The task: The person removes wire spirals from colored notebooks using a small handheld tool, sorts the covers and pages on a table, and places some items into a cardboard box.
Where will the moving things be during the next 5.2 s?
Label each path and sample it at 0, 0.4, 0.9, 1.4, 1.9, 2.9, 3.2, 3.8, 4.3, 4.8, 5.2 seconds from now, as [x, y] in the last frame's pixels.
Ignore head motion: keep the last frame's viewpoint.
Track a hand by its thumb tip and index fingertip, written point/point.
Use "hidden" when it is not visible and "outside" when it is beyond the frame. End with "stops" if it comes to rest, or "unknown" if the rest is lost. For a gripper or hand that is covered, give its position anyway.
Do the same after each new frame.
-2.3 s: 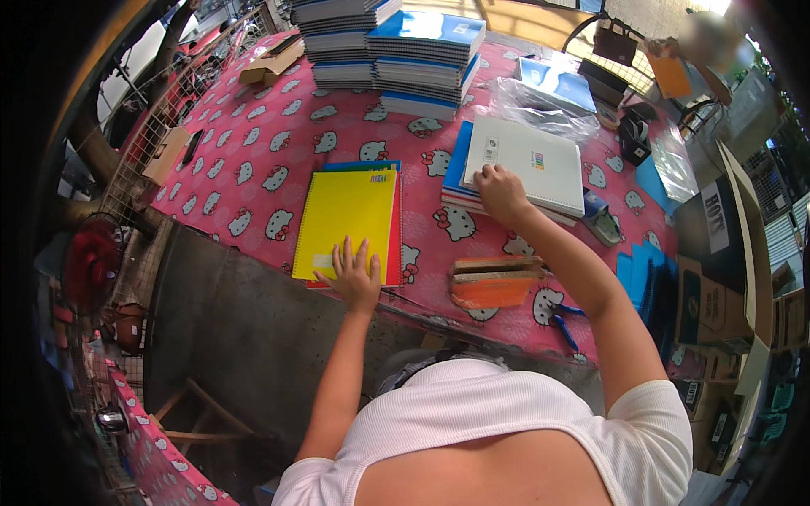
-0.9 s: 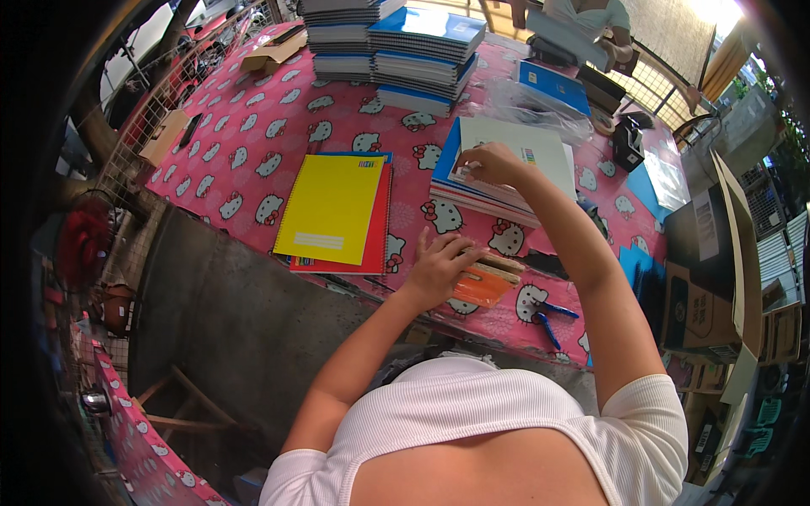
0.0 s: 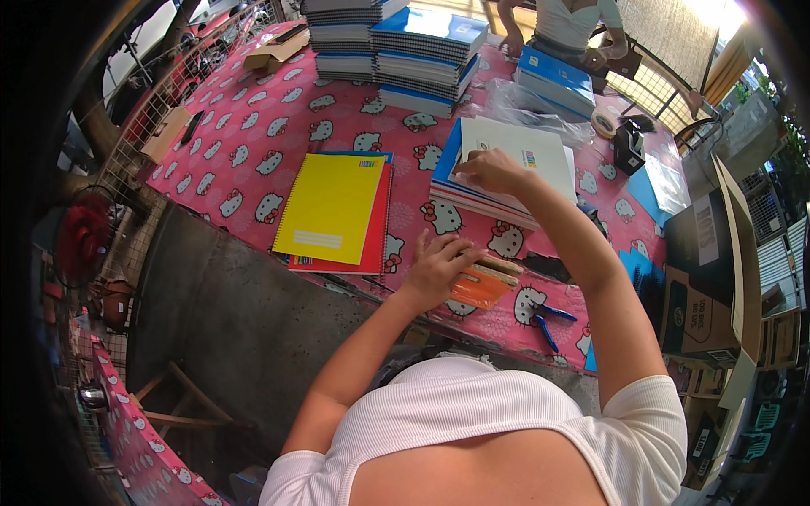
white notebook: [516, 154] [516, 155] [515, 139] [545, 125] [522, 147] [488, 253] [491, 252] [489, 252] [486, 254] [482, 252] [480, 259]
black spiral coil: hidden hidden hidden hidden hidden hidden [626, 316] [597, 301] [588, 299] [589, 300] [582, 310]
left hand: [460, 271]/[482, 251] [459, 270]/[480, 252] [475, 149]/[455, 114] [485, 98]/[478, 93] [472, 154]/[458, 135] [530, 278]/[545, 242] [543, 258]/[541, 250] [541, 271]/[541, 259] [541, 279]/[539, 266] [542, 280]/[542, 267] [532, 296]/[539, 283]
right hand: [471, 178]/[455, 175] [472, 176]/[457, 174] [491, 165]/[459, 138] [575, 162]/[600, 137] [558, 192]/[563, 181] [567, 278]/[572, 269] [636, 283]/[640, 284] [568, 290]/[572, 273] [561, 287]/[564, 273] [569, 281]/[568, 267] [560, 297]/[557, 280]

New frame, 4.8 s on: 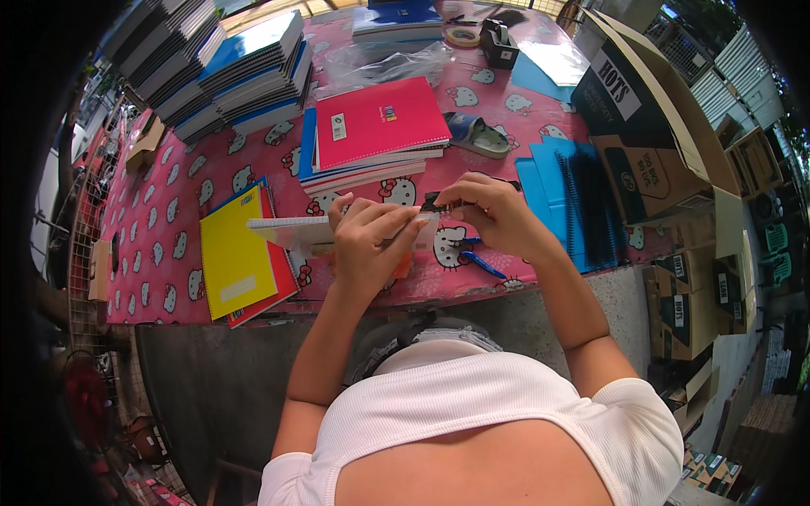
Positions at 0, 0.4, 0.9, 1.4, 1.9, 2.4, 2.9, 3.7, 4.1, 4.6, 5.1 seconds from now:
white notebook: [339, 231] [340, 240] [347, 258] [344, 250] [341, 240] [336, 236] [338, 234] [335, 239] [336, 232] [351, 234] [358, 232]
blue and gray slipper: [476, 135] [476, 135] [476, 135] [476, 135] [476, 135] [476, 135] [476, 135] [469, 173] [490, 152] [434, 177] [392, 188]
black spiral coil: [487, 218] [486, 231] [492, 266] [490, 260] [488, 228] [486, 227] [486, 222] [476, 226] [471, 209] [455, 218] [456, 195]
left hand: [420, 224]/[413, 211] [420, 245]/[417, 229] [418, 287]/[421, 272] [421, 271]/[420, 257] [418, 234]/[415, 218] [415, 229]/[410, 214] [414, 229]/[412, 208] [414, 244]/[395, 227] [404, 230]/[394, 220] [369, 229]/[353, 214] [354, 224]/[328, 215]
right hand: [454, 209]/[444, 195] [454, 230]/[440, 215] [453, 272]/[439, 263] [456, 256]/[441, 252] [447, 243]/[441, 227] [436, 227]/[436, 210] [426, 218]/[438, 207] [474, 189]/[462, 158] [456, 199]/[448, 175] [438, 202]/[411, 173] [422, 208]/[399, 181]

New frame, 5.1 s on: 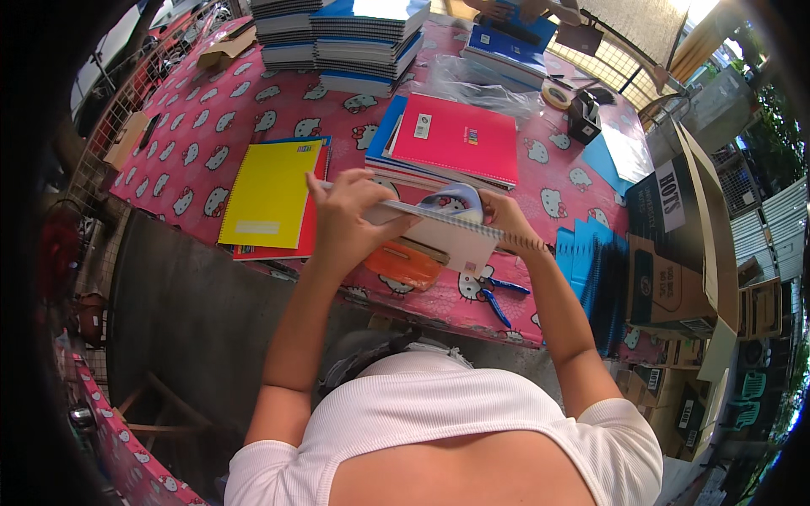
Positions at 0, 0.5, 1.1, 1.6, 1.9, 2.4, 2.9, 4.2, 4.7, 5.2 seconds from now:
white notebook: [411, 230] [435, 236] [433, 236] [422, 236] [419, 235] [419, 231] [473, 224] [211, 189] [269, 211] [269, 211]
pink notebook: [456, 137] [456, 137] [456, 137] [456, 137] [456, 137] [456, 137] [456, 137] [456, 137] [432, 146] [442, 220]
blue and gray slipper: [453, 205] [461, 202] [485, 168] [415, 173] [406, 168] [540, 194] stops
blue-handled pliers: [496, 295] [496, 295] [496, 295] [496, 295] [496, 295] [496, 295] [485, 271] hidden [503, 299] [503, 299]
black spiral coil: [513, 238] [510, 251] [476, 233] [447, 232] [429, 225] [430, 214] [489, 207] [255, 184] [309, 204] [309, 204]
left hand: [412, 221]/[391, 202] [431, 229]/[419, 203] [386, 206]/[362, 180] [361, 202]/[344, 174] [347, 200]/[343, 177] [343, 186]/[347, 177] [446, 206]/[439, 188] [268, 77]/[264, 82] [356, 173]/[355, 135] [372, 209]/[369, 195]
right hand: [470, 234]/[461, 201] [480, 227]/[466, 192] [457, 213]/[438, 173] [430, 197]/[408, 165] [437, 191]/[431, 164] [499, 270]/[522, 244] [470, 285]/[499, 254] [423, 174]/[420, 149] [397, 168]/[380, 137] [490, 238]/[496, 222]

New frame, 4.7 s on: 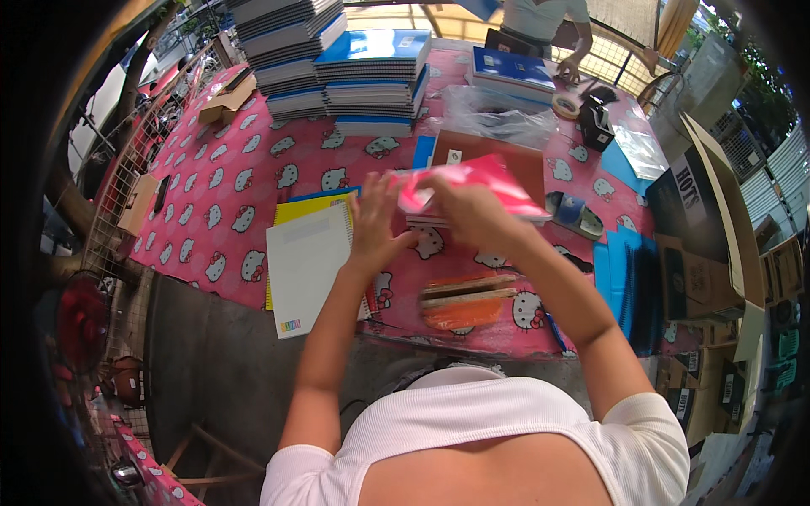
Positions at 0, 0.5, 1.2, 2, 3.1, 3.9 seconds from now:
pink notebook: [471, 187] [504, 265] [488, 294] [493, 288] [484, 306] [481, 291]
black spiral coil: hidden hidden hidden [589, 290] [580, 313] [588, 303]
left hand: [403, 226]/[396, 189] [443, 275]/[437, 260] [518, 305]/[520, 267] [535, 281]/[526, 271] [532, 312]/[533, 303] [531, 295]/[527, 281]
right hand: [445, 217]/[424, 189] [539, 270]/[543, 254] [581, 275]/[589, 270] [575, 285]/[575, 267] [558, 308]/[550, 302] [561, 293]/[561, 285]

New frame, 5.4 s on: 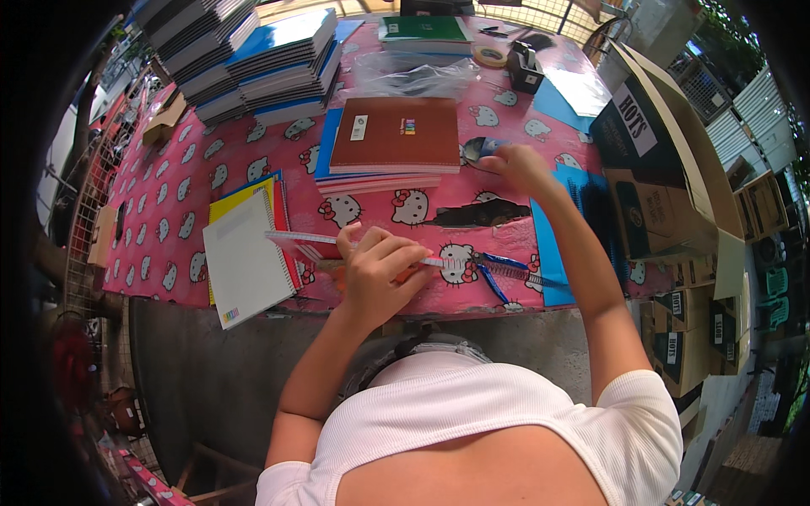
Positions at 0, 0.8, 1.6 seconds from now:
pink notebook: [354, 252] [376, 248] [365, 247]
blue and gray slipper: [487, 153] [459, 220] [491, 191]
black spiral coil: [500, 271] [493, 255] [477, 248]
left hand: [427, 266]/[423, 253] [434, 256]/[418, 240] [410, 253]/[390, 216]
right hand: [486, 175]/[499, 171] [484, 232]/[478, 205] [462, 233]/[448, 198]

